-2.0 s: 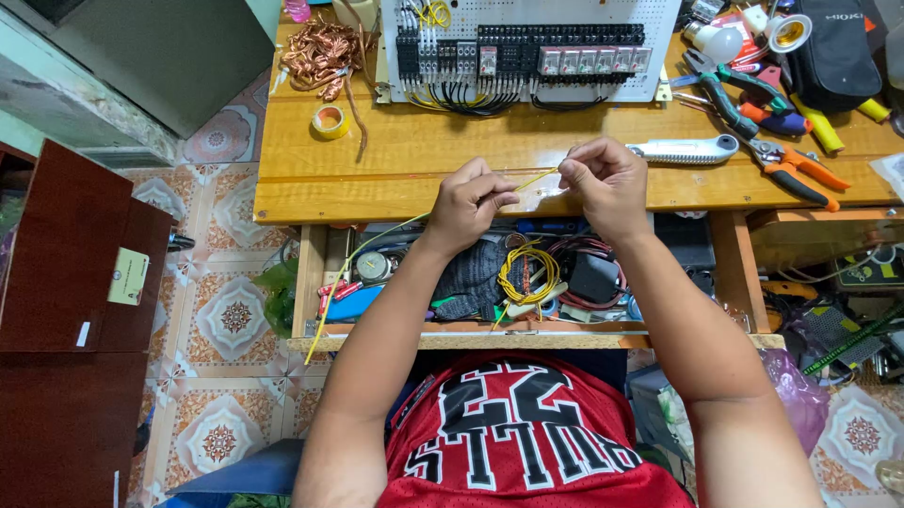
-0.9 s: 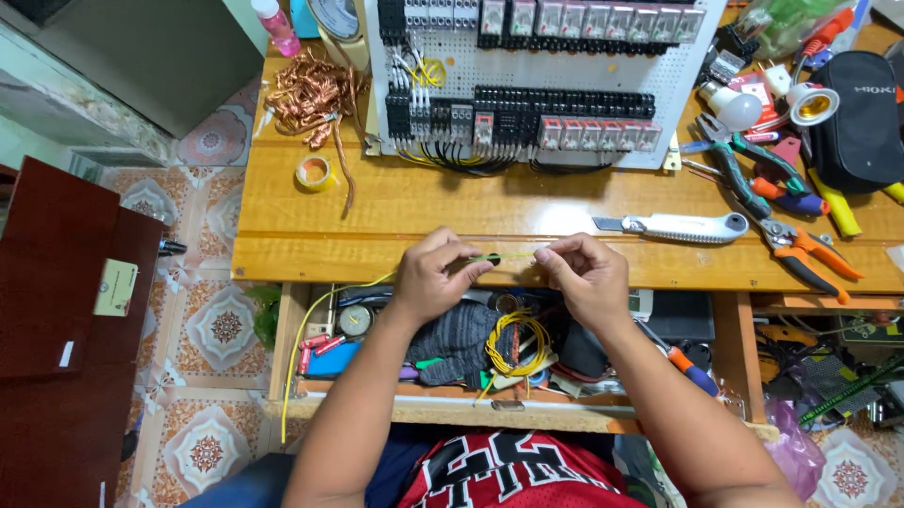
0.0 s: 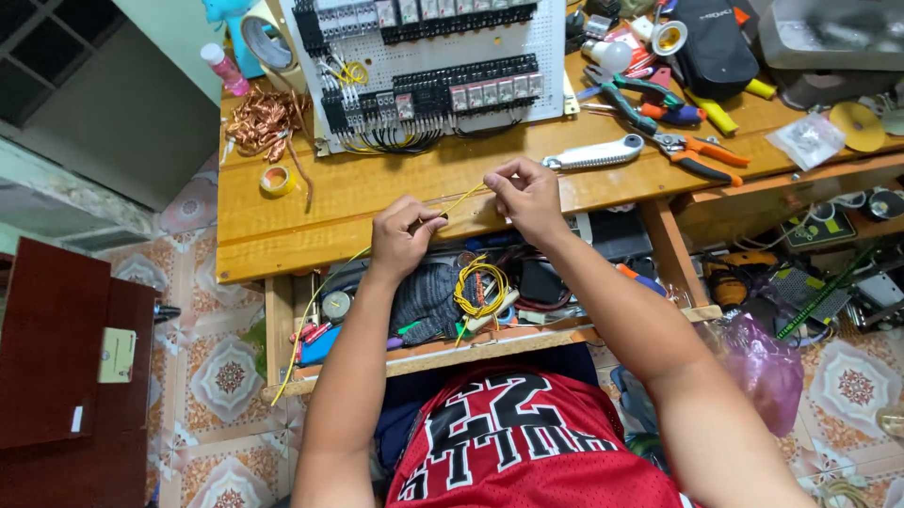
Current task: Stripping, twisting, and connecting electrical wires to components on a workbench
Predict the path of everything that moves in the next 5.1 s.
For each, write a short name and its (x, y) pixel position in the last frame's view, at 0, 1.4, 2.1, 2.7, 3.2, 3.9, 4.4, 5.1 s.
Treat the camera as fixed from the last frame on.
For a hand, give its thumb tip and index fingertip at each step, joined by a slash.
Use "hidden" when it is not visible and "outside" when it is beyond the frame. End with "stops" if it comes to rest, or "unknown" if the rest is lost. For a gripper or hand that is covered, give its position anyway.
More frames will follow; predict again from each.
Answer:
long yellow wire: (359, 254) (339, 265) (351, 267) (357, 257) (350, 242) (344, 256) (339, 260) (348, 272)
white utility knife: (589, 155) (526, 167) (454, 236) (453, 236) (459, 240) (454, 248) (448, 252) (448, 253)
left hand: (447, 216)/(441, 214) (389, 198)/(392, 198) (414, 203)/(414, 203) (421, 206)/(422, 201) (421, 206)/(427, 201) (410, 203)/(416, 206) (411, 206)/(414, 212) (411, 211)/(411, 217)
right hand: (487, 175)/(490, 173) (522, 186)/(513, 157) (441, 217)/(425, 197) (445, 214)/(422, 194) (447, 211)/(425, 202) (439, 223)/(423, 194) (438, 230)/(422, 198) (439, 237)/(423, 205)

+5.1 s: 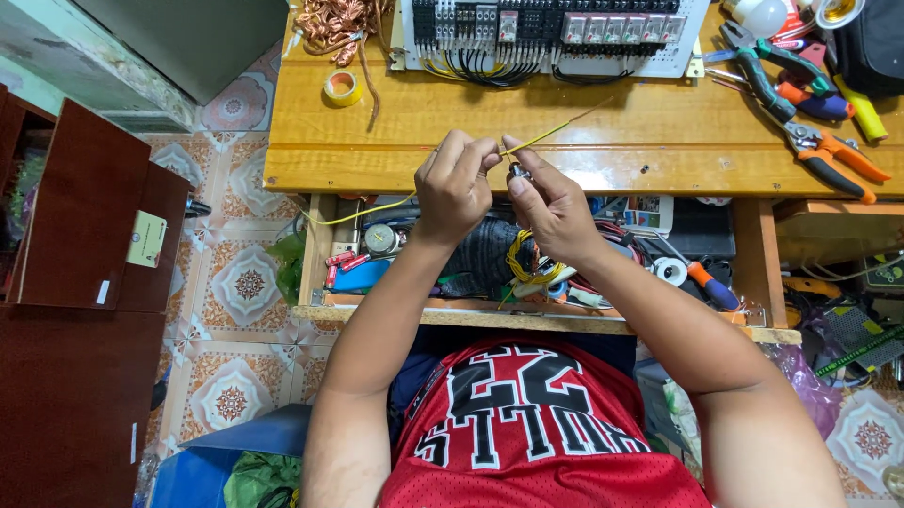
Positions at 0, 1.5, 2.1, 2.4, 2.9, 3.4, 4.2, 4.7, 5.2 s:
long yellow wire: (410, 199) (417, 169) (411, 189) (409, 218) (410, 204) (413, 206) (399, 228) (403, 202) (406, 206)
white utility knife: (527, 205) (533, 202) (531, 207) (543, 197) (660, 144) (665, 137) stops
left hand: (497, 146)/(495, 154) (508, 156)/(504, 164) (502, 151)/(503, 154) (499, 153)/(499, 160) (490, 141)/(492, 135) (501, 143)/(504, 146) (507, 153)/(510, 151) (500, 149)/(504, 150) (501, 163)/(504, 172)
right hand: (516, 185)/(508, 144) (521, 177)/(510, 142) (518, 182)/(510, 142) (518, 185)/(508, 140) (616, 155)/(620, 134) (538, 155)/(530, 139) (521, 134)/(522, 126) (519, 135)/(523, 142) (505, 152)/(495, 173)

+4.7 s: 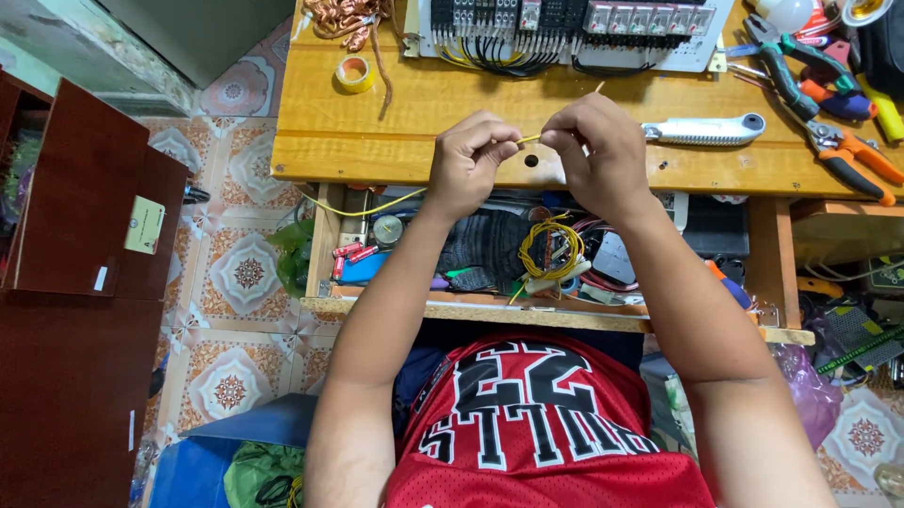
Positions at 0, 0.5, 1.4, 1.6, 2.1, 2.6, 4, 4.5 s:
long yellow wire: (418, 192) (422, 196) (422, 194) (421, 192) (420, 187) (420, 178) (412, 235) (406, 238)
white utility knife: (692, 131) (692, 131) (682, 131) (672, 136) (559, 179) (561, 181) (588, 159) (585, 160)
left hand: (520, 139)/(524, 140) (523, 154)/(525, 163) (513, 133)/(513, 131) (516, 133)/(513, 135) (522, 130)/(523, 130) (521, 137)/(520, 138) (514, 136)/(521, 142) (508, 126)/(514, 129)
right hand: (541, 125)/(544, 132) (523, 143)/(513, 164) (642, 149)/(642, 119) (654, 142)/(647, 116) (556, 154)/(528, 129) (553, 156)/(531, 131) (549, 162)/(544, 131) (551, 160)/(548, 128)

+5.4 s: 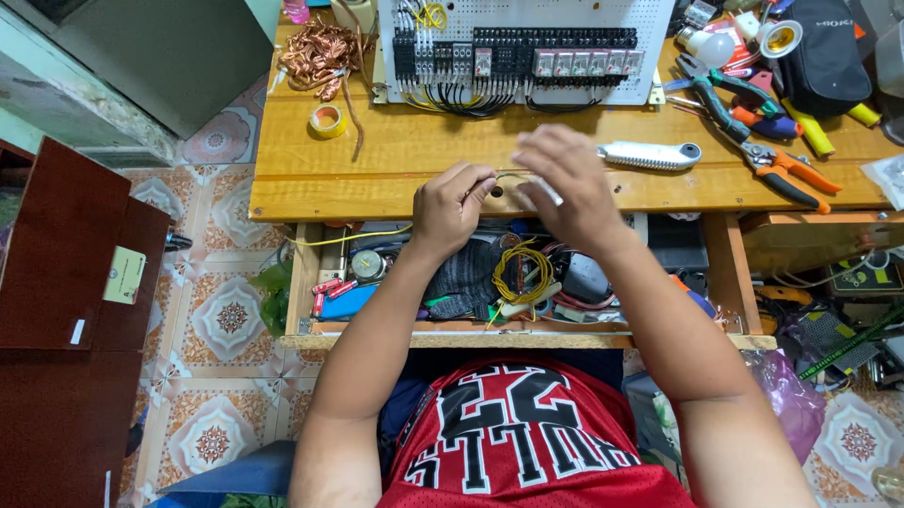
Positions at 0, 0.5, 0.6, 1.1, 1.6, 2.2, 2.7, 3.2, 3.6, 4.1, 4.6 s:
long yellow wire: (401, 230) (396, 235) (396, 234) (410, 230) (404, 219) (319, 216) (318, 216) (332, 216) stops
left hand: (492, 177)/(497, 181) (495, 183)/(496, 187) (497, 188)/(500, 191) (511, 209)/(513, 221) (506, 208)/(508, 200) (409, 175)/(411, 177) (375, 153)/(382, 163) (403, 159)/(400, 166) (399, 156)/(400, 163) stops
right hand: (515, 182)/(509, 156) (526, 182)/(526, 177) (529, 176)/(532, 175) (510, 186)/(509, 205) (501, 211)/(507, 218) (422, 232)/(446, 257) (409, 223)/(423, 255) (410, 206)/(410, 246) (407, 218)/(411, 236) (407, 218)/(416, 238) (409, 206)/(405, 233)

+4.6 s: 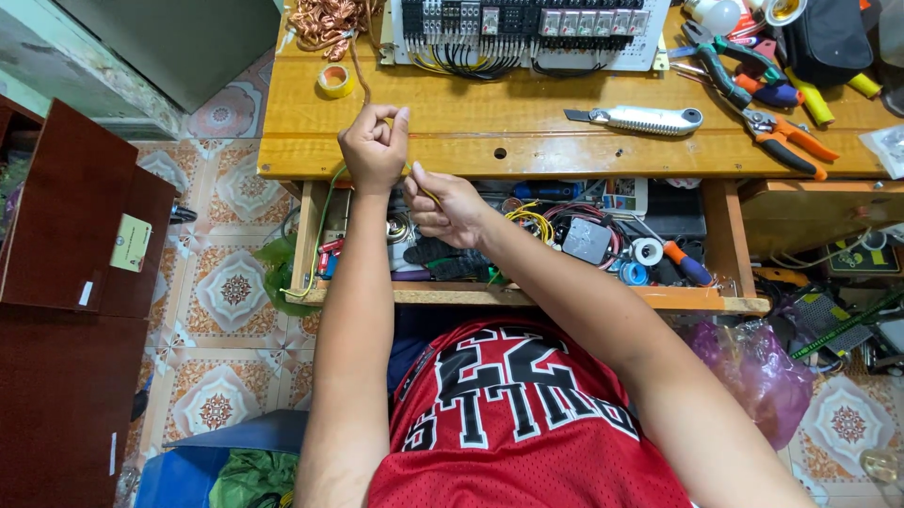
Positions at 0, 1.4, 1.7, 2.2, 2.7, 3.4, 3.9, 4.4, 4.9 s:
right hand: (415, 162)/(410, 189) (417, 165)/(412, 187) (412, 169)/(420, 189) (411, 181)/(426, 197) (416, 166)/(420, 183) (418, 180)/(431, 203) (422, 184)/(440, 208) (427, 190)/(435, 205) (424, 194)/(435, 211)

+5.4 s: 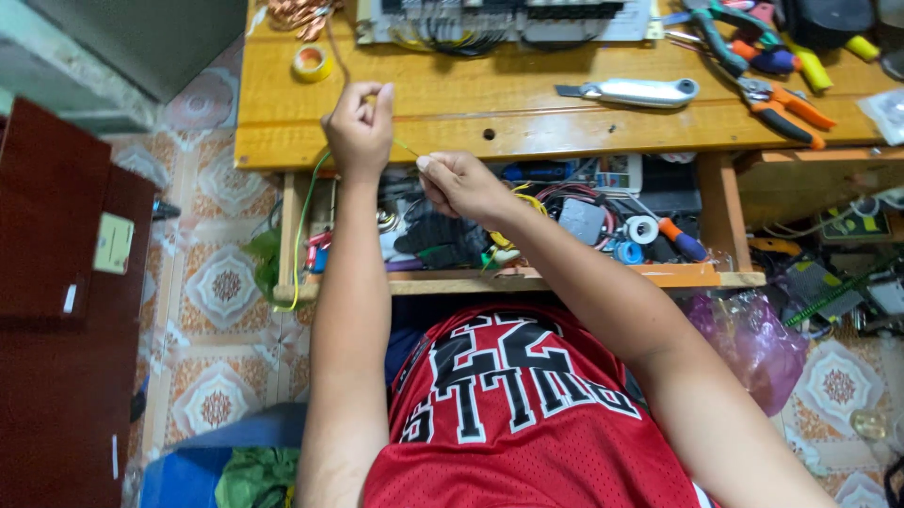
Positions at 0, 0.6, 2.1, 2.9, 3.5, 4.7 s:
long yellow wire: (323, 155) (391, 159) (454, 181) (459, 194) (456, 189) (462, 197)
green and black pliers: (720, 25) (720, 25) (564, 81) (554, 90) stops
left hand: (387, 87)/(384, 97) (489, 108)/(484, 112) (529, 84)/(534, 83) (552, 94)/(514, 116) (532, 74)/(542, 71) (557, 95)/(514, 122)
right hand: (418, 159)/(433, 188) (627, 32)/(640, 27) (549, 105)/(565, 110) (543, 108)/(559, 122) (546, 117)/(561, 120) (549, 110)/(566, 122)

